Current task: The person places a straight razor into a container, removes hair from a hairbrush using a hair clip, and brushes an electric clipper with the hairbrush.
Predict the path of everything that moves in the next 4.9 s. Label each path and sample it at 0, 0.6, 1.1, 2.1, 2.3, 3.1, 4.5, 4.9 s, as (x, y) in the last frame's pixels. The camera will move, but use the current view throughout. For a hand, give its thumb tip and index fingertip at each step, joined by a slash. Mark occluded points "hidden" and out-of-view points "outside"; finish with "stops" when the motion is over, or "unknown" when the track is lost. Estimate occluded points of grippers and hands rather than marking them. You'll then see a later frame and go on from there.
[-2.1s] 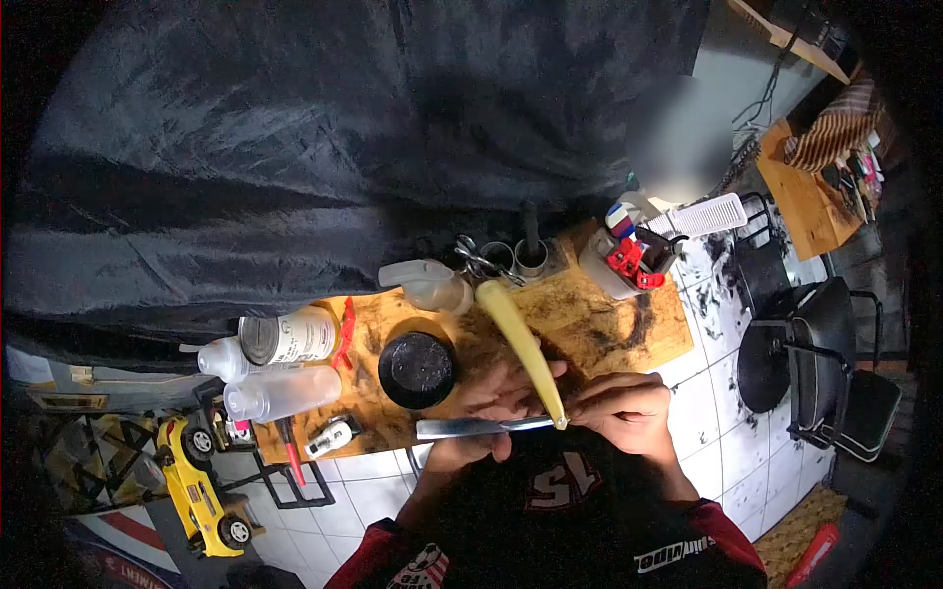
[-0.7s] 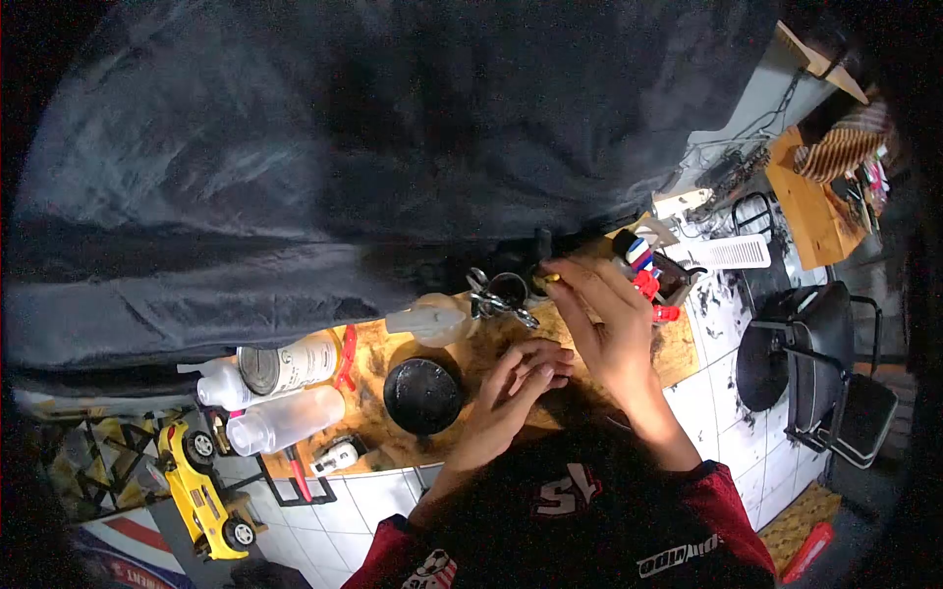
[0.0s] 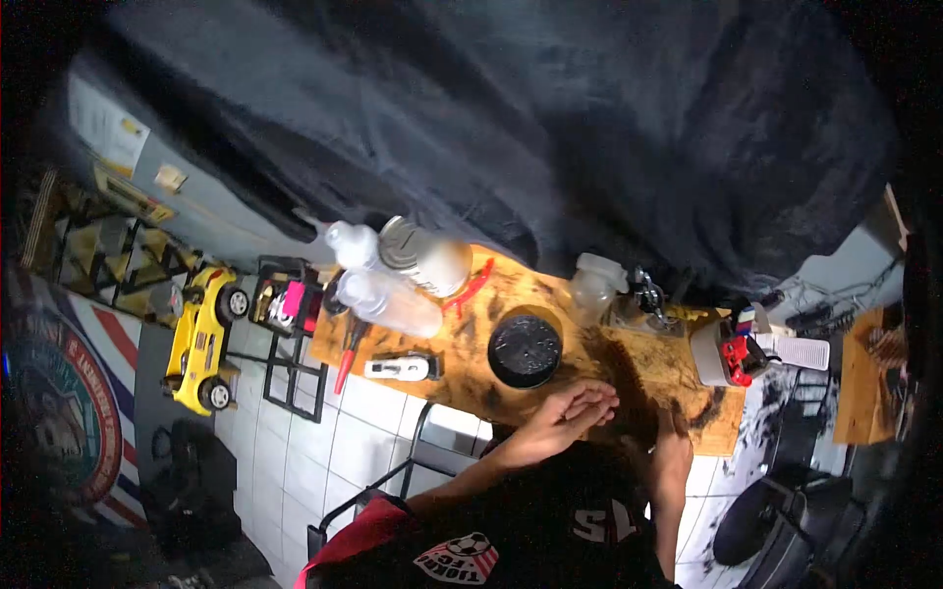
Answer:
wooden hairbrush: (626, 386) (580, 392) (526, 353) (538, 337) (541, 347) (633, 443) (624, 413) (578, 420)
red hair clip: (470, 287) (470, 287) (470, 287) (487, 303) (487, 301) (574, 415) (609, 413) (609, 407)
left hand: (602, 408)/(611, 395) (517, 418)/(524, 400) (461, 364)/(449, 333) (476, 335)/(479, 325) (474, 337)/(480, 326) (517, 444)/(545, 436) (580, 417)/(591, 409) (574, 412)/(583, 403)
right hand: (627, 437)/(659, 407) (579, 440)/(597, 413) (520, 411)/(541, 371) (507, 402)/(548, 359) (510, 412)/(551, 369) (579, 433)/(595, 431) (617, 464)/(634, 434) (573, 468)/(607, 435)

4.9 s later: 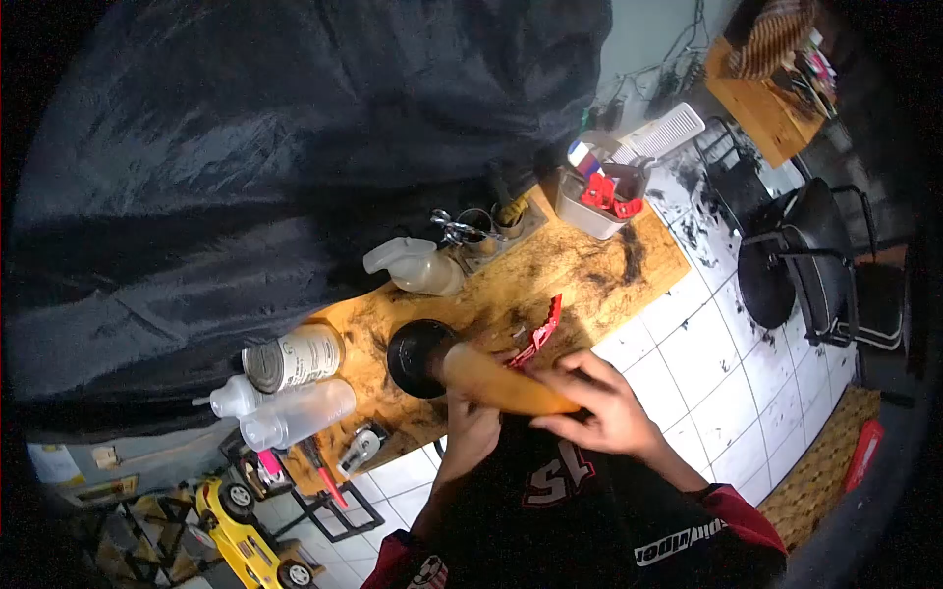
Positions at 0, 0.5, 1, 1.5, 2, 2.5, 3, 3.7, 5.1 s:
wooden hairbrush: (505, 384) (511, 363) (562, 308) (587, 284) (570, 300) (544, 324) (511, 368) (554, 314) (580, 283)
red hair clip: (536, 337) (529, 329) (505, 361) (508, 338) (507, 349) (502, 355) (540, 327) (504, 357) (509, 331)
left hand: (503, 374)/(505, 359) (490, 374)/(494, 355) (488, 372)/(488, 360) (475, 362)/(475, 353) (489, 362)/(489, 353) (492, 370)/(489, 359) (493, 368)/(492, 354) (490, 367)/(488, 357) (473, 353)/(473, 353)
right hand: (542, 423)/(541, 375) (537, 417)/(541, 364) (576, 363)/(590, 318) (593, 336)/(610, 301) (584, 348)/(597, 318) (565, 373)/(576, 340) (546, 412)/(555, 365) (575, 364)/(591, 328) (585, 339)/(610, 306)

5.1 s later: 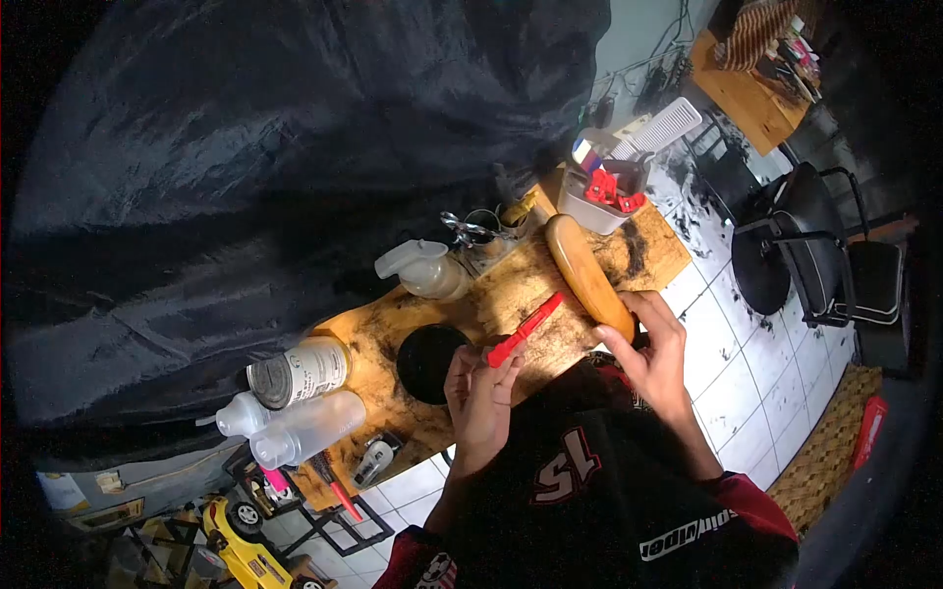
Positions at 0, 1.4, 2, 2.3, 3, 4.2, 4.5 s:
wooden hairbrush: (589, 278) (577, 307) (557, 323) (545, 359) (544, 415) (552, 407) (573, 298)
red hair clip: (523, 330) (550, 384) (552, 382) (538, 326) (539, 341) (539, 345) (550, 373)
left hand: (486, 355)/(487, 355) (543, 373)/(544, 350) (542, 386)/(549, 349) (529, 364)/(535, 329) (533, 364)/(531, 325) (533, 366)/(529, 338) (543, 394)/(546, 359)
right hand: (598, 333)/(620, 299) (576, 375)/(591, 321) (579, 370)/(592, 324) (581, 394)/(582, 352) (584, 432)/(578, 387) (595, 427)/(587, 379) (600, 343)/(613, 307)

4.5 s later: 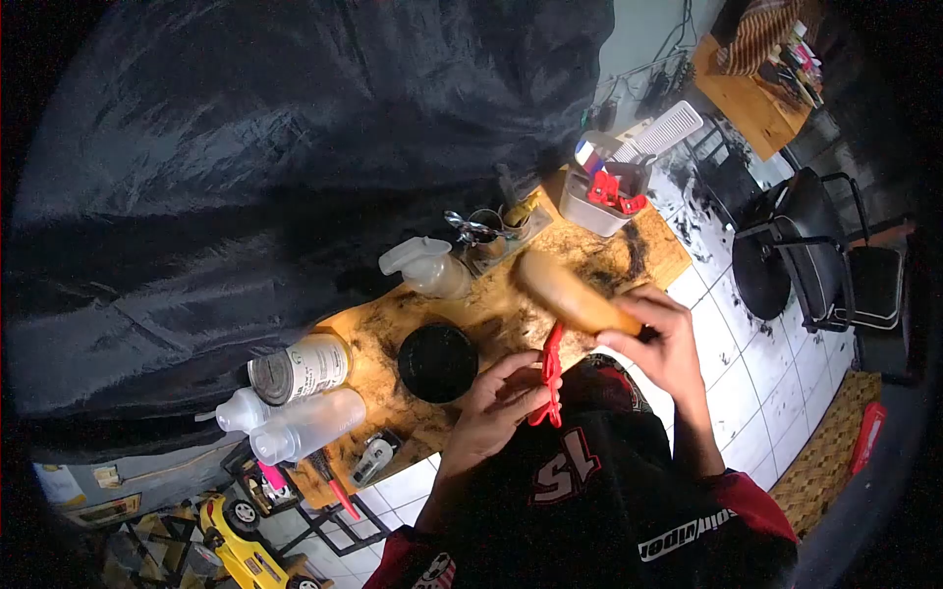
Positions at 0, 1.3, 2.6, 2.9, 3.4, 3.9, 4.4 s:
wooden hairbrush: (575, 297) (597, 288) (577, 328) (571, 307) (626, 287) (542, 399) (543, 402)
red hair clip: (551, 373) (558, 362) (531, 362) (533, 362) (583, 366) (551, 333) (550, 337)
left hand: (544, 392)/(547, 358) (541, 376)/(552, 343) (540, 369)/(549, 349) (544, 368)/(543, 341) (567, 384)/(582, 365) (532, 355)/(543, 350) (533, 360)/(549, 354)
right hand: (601, 343)/(614, 307) (614, 336)/(629, 302) (606, 371)/(613, 326) (599, 350)/(611, 310) (593, 339)/(606, 303) (576, 423)/(574, 374) (581, 426)/(573, 380)

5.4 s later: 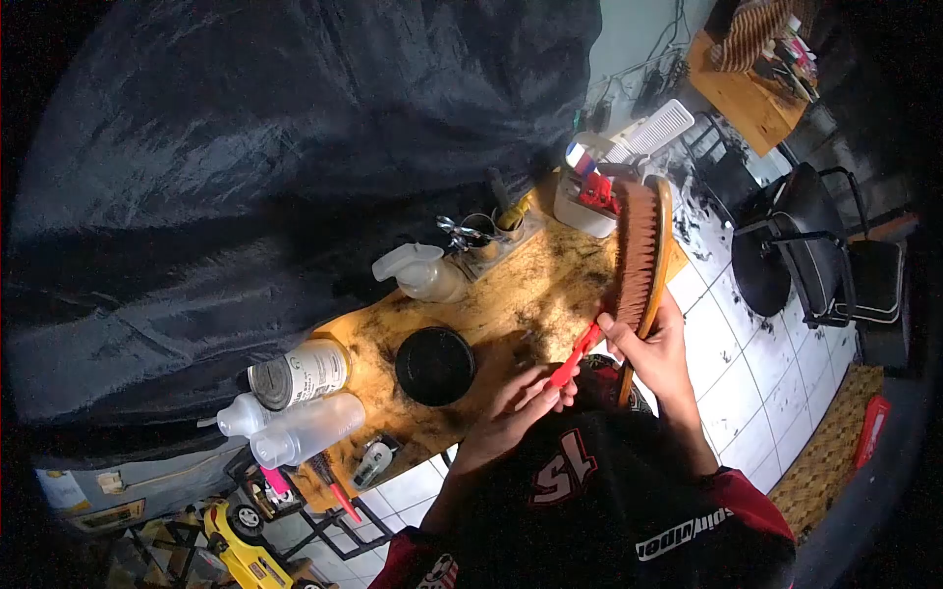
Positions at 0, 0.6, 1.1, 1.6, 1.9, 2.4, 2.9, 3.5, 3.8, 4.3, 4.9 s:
wooden hairbrush: (644, 268) (574, 315) (544, 353) (534, 367) (589, 275) (583, 284) (555, 322) (555, 309) (566, 305) (619, 268) (597, 309)
red hair clip: (581, 352) (559, 352) (560, 327) (556, 326) (549, 344) (549, 351) (541, 356) (536, 346) (546, 353) (555, 352) (524, 360)
left hand: (551, 388)/(573, 371) (552, 394)/(549, 362) (547, 388)/(542, 357) (543, 394)/(536, 362) (548, 395)/(536, 356) (545, 402)/(536, 360) (546, 399)/(534, 364) (537, 391)/(530, 358) (545, 387)/(539, 356) (522, 384)/(521, 359) (534, 369)/(522, 347)
right hand: (602, 323)/(613, 286) (593, 359)/(609, 317) (580, 392)/(582, 348) (575, 409)/(571, 362) (603, 336)/(616, 300) (596, 340)/(610, 303) (578, 373)/(590, 332) (577, 358)/(593, 319) (590, 357)/(602, 317) (622, 313)/(631, 293) (571, 370)/(585, 318)

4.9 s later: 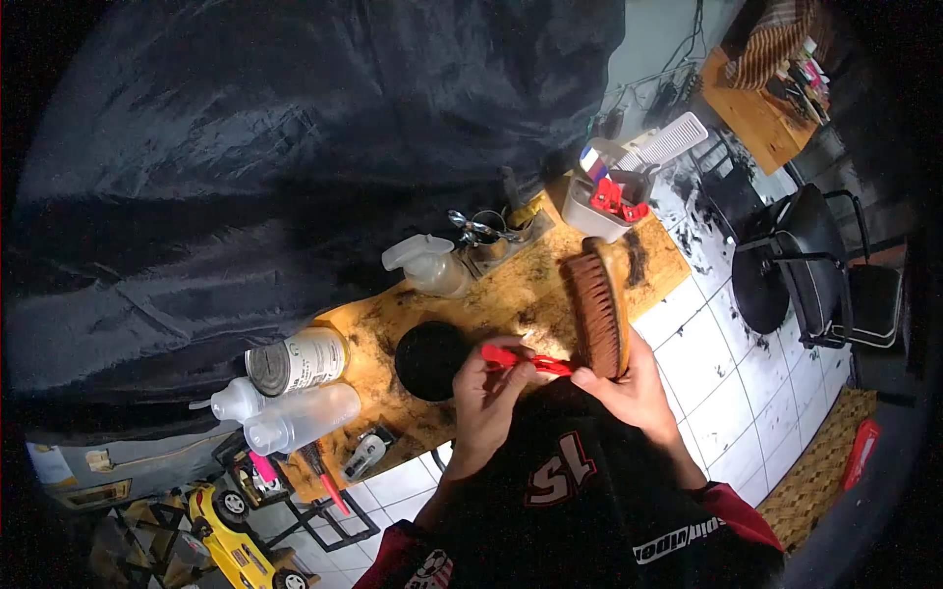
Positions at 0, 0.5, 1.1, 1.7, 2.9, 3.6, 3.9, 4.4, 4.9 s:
wooden hairbrush: (601, 312) (548, 353) (549, 348) (553, 339) (565, 331) (582, 308) (556, 357) (576, 361) (594, 350)
red hair clip: (526, 359) (496, 362) (544, 390) (556, 394) (573, 407) (566, 399) (534, 384) (545, 373) (534, 355)
left hand: (535, 369)/(524, 346) (508, 363)/(494, 342) (521, 373)/(503, 351) (538, 379)/(526, 363) (571, 394)/(555, 384) (569, 391)/(557, 374) (523, 362)/(511, 351) (532, 362)/(524, 343) (513, 349)/(505, 334)
right hand: (573, 371)/(589, 320) (578, 388)/(568, 341) (578, 388)/(571, 346) (570, 381)/(567, 338) (568, 367)/(576, 334) (583, 340)/(589, 317) (569, 396)/(571, 367) (590, 400)/(588, 363) (606, 395)/(606, 352)

